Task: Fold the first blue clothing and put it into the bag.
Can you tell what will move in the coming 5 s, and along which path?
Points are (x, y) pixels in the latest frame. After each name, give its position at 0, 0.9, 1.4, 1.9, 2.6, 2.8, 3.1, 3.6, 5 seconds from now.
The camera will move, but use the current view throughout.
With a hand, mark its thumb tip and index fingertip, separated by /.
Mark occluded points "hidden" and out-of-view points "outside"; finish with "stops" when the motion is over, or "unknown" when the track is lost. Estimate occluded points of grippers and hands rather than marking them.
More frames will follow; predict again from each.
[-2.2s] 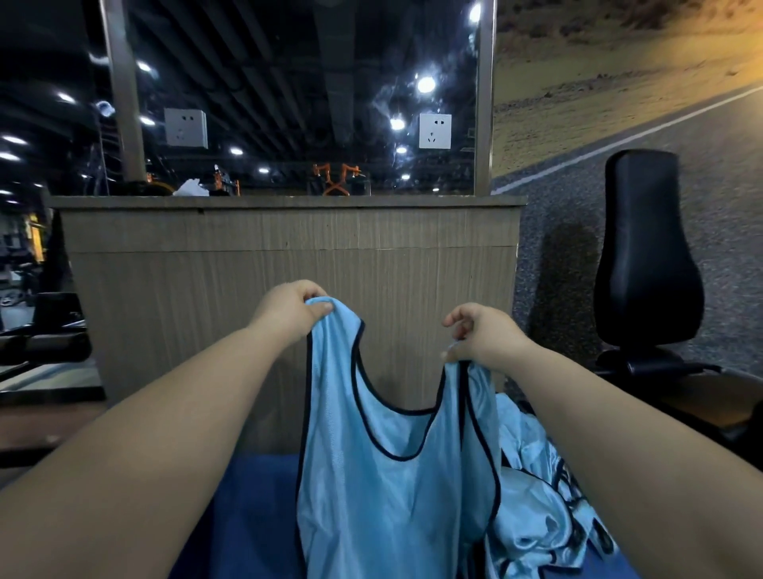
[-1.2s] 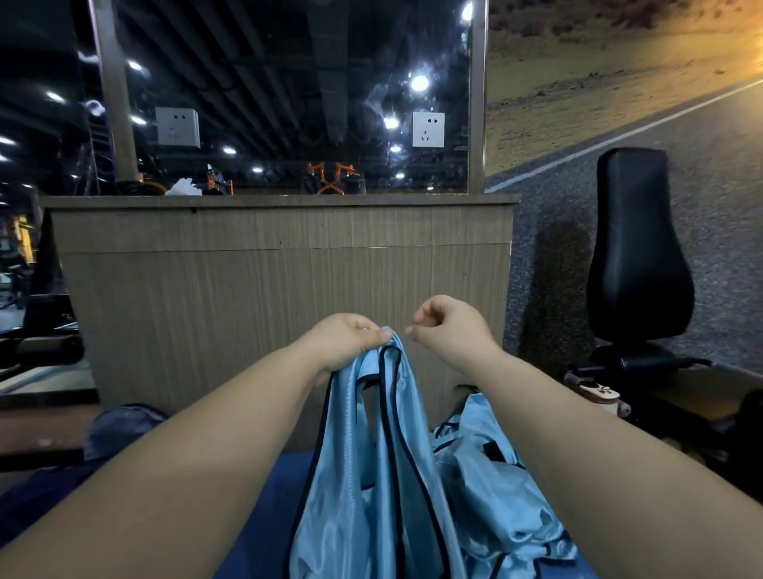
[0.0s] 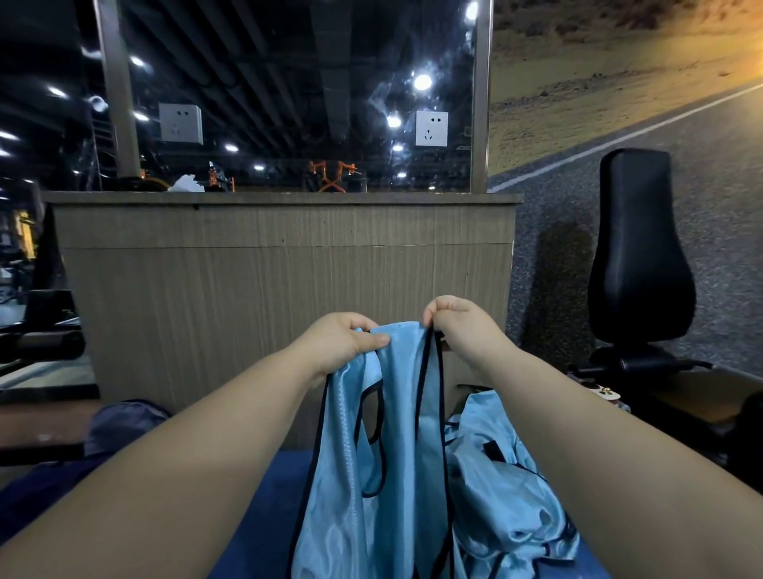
light blue sports vest with black trim: (379, 495) (379, 485) (379, 426) (397, 485) (390, 474) (387, 479) (375, 478) (382, 470) (405, 468)
left hand: (392, 342)/(386, 345) (281, 290)/(279, 292) (208, 192)/(207, 199) (292, 286)/(291, 283) (332, 281)/(329, 283) (321, 295)/(330, 298) (348, 310)/(328, 304) (274, 266)/(255, 281) (417, 294)/(426, 294)
right hand: (434, 323)/(420, 328) (482, 293)/(495, 306) (549, 230)/(542, 233) (460, 273)/(477, 289) (445, 264)/(465, 286) (428, 272)/(444, 290) (426, 271)/(440, 287) (494, 278)/(513, 298) (427, 292)/(406, 281)

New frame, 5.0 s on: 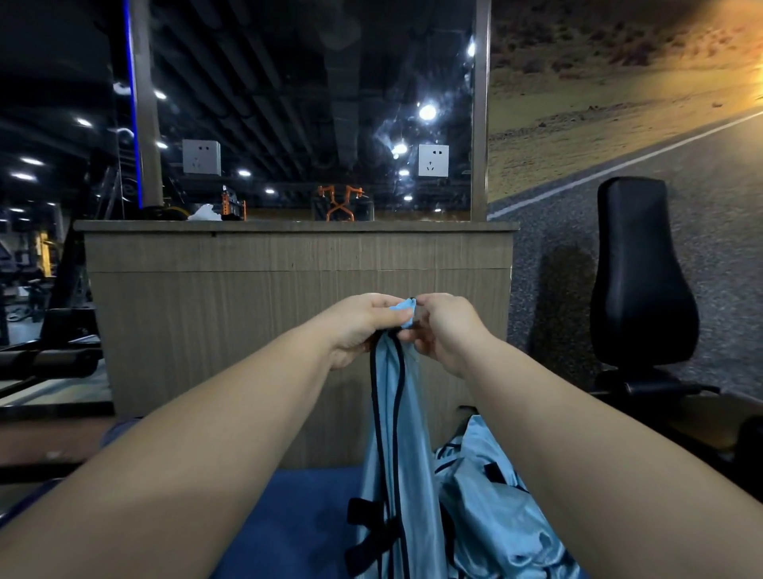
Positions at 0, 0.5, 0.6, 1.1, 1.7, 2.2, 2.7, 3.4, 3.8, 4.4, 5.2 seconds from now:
light blue sports vest with black trim: (403, 484) (392, 474) (389, 471) (415, 453) (404, 440) (301, 351) (371, 500) (394, 501) (388, 500) (388, 510) (417, 503)
left hand: (415, 318)/(424, 318) (380, 321)/(388, 297) (382, 318)/(381, 290) (414, 371)/(396, 330) (362, 436)/(367, 427) (271, 326)/(272, 320) (364, 505)/(361, 500) (408, 520)/(399, 496) (384, 535)/(384, 517) (340, 566)/(305, 559) (244, 532)/(260, 488)
right hand: (425, 316)/(406, 306) (383, 315)/(394, 308) (383, 308)/(399, 309) (416, 256)/(426, 267) (494, 257)/(498, 266) (444, 299)/(445, 286) (464, 385)/(478, 385) (556, 451)/(556, 452) (420, 469)/(414, 458) (405, 549)/(410, 503) (364, 521)/(349, 496)

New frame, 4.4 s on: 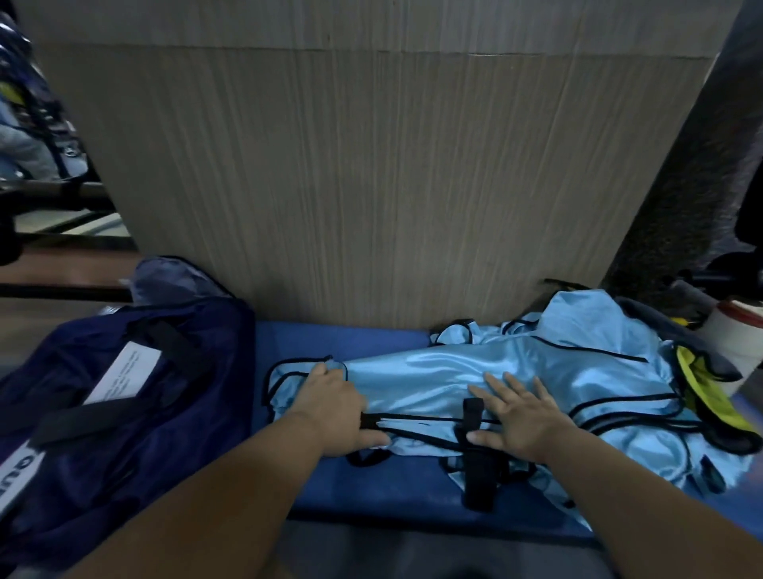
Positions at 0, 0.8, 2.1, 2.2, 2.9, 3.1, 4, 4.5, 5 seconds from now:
light blue sports vest with black trim: (447, 388) (483, 385) (452, 385) (451, 385) (451, 381) (442, 380) (438, 385) (431, 386) (454, 391)
left hand: (390, 439)/(350, 421) (284, 385)/(300, 344) (299, 372)/(293, 380) (295, 362)/(293, 366) (280, 341)/(284, 327) (273, 336)/(278, 321) (318, 373)/(317, 357) (284, 355)/(289, 342) (344, 419)/(335, 376)
right hand: (466, 431)/(470, 380) (417, 395)/(400, 365) (347, 351)/(343, 351) (350, 348)/(349, 352) (361, 347)/(356, 348) (313, 363)/(335, 370) (327, 367)/(319, 366) (305, 431)/(286, 420) (348, 443)/(357, 403)

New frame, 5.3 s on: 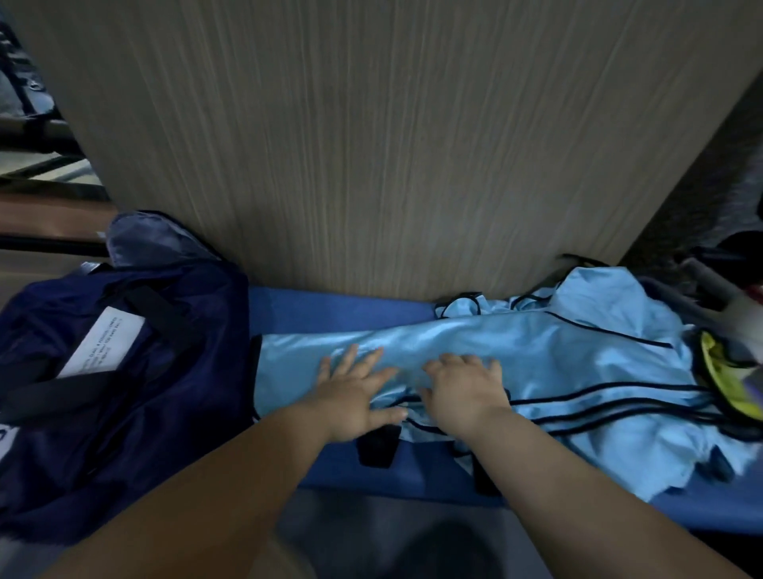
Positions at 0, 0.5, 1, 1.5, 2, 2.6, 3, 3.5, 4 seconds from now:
light blue sports vest with black trim: (465, 372) (474, 384) (457, 382) (456, 383) (486, 386) (446, 397) (422, 390) (425, 396) (421, 399)
left hand: (404, 412)/(397, 364) (425, 394)/(400, 404) (538, 439)/(537, 390) (540, 423)/(540, 389) (586, 427)/(558, 427) (479, 304)/(508, 327) (498, 360)/(473, 358) (479, 382)/(473, 339) (481, 379)/(490, 349)
right hand: (424, 384)/(428, 366) (498, 377)/(497, 362) (634, 363)/(667, 349) (625, 370)/(668, 364) (689, 337)/(694, 339) (546, 330)/(545, 333) (485, 375)/(494, 343) (517, 395)/(526, 353) (534, 385)/(535, 343)

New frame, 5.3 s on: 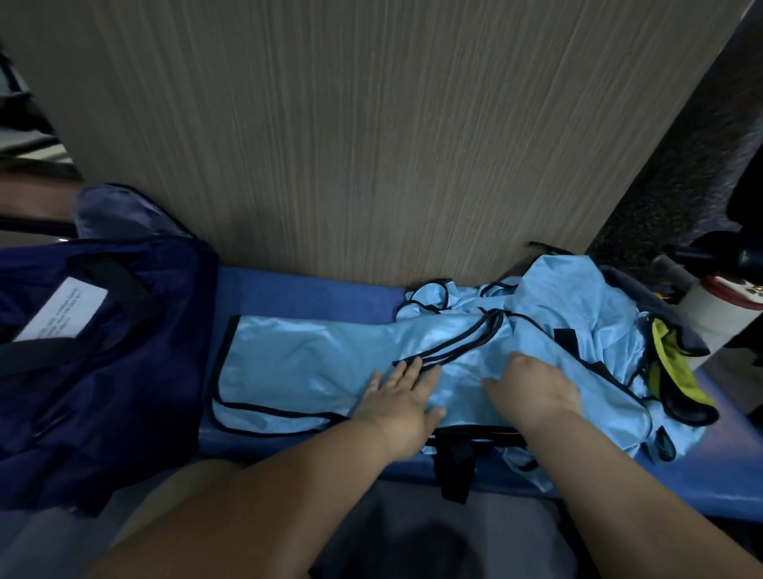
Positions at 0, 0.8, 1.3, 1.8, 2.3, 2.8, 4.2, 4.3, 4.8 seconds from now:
light blue sports vest with black trim: (376, 376) (320, 378) (304, 370) (296, 372) (302, 375) (300, 374) (307, 375) (308, 376) (345, 370)
left hand: (439, 401)/(435, 357) (296, 298)/(323, 320) (272, 343)/(280, 348) (229, 350)/(244, 306) (280, 359)/(271, 324) (309, 372)/(296, 334) (303, 361)/(277, 324) (303, 361)/(278, 324) (316, 340)/(311, 321)
right hand: (489, 370)/(511, 363) (333, 327)/(339, 313) (255, 388)/(259, 358) (301, 377)/(316, 344) (300, 387)/(326, 344) (312, 370)/(328, 343) (330, 370)/(356, 368) (336, 367)/(356, 366) (385, 322)/(393, 317)

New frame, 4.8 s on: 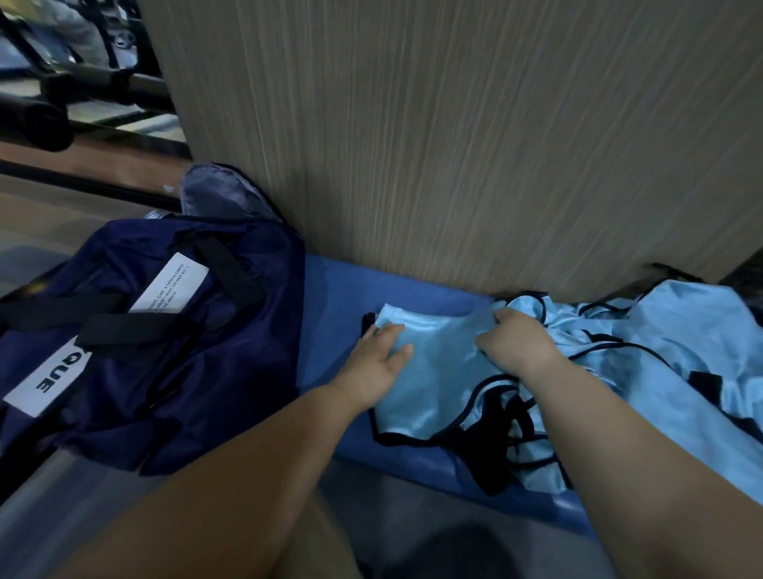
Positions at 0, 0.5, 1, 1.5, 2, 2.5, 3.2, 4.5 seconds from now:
light blue sports vest with black trim: (435, 380) (402, 371) (405, 375) (404, 375) (381, 365) (346, 337) (337, 318) (246, 269)
navy duffel bag with white label: (161, 334) (161, 334) (161, 334) (161, 334) (161, 334) (161, 334) (165, 336) (190, 355)
left hand: (409, 345)/(401, 322) (387, 323)/(375, 299) (403, 352)/(398, 324) (399, 356)/(386, 322) (333, 326)/(316, 290) (183, 297)/(146, 279) (145, 317)/(150, 293) (176, 331)/(188, 339)
right hand: (485, 336)/(491, 330) (397, 367)/(389, 344) (388, 385)/(421, 335) (401, 381)/(436, 362) (384, 371)/(391, 325) (353, 335)/(364, 279) (343, 315)/(356, 260) (249, 269)/(278, 226)

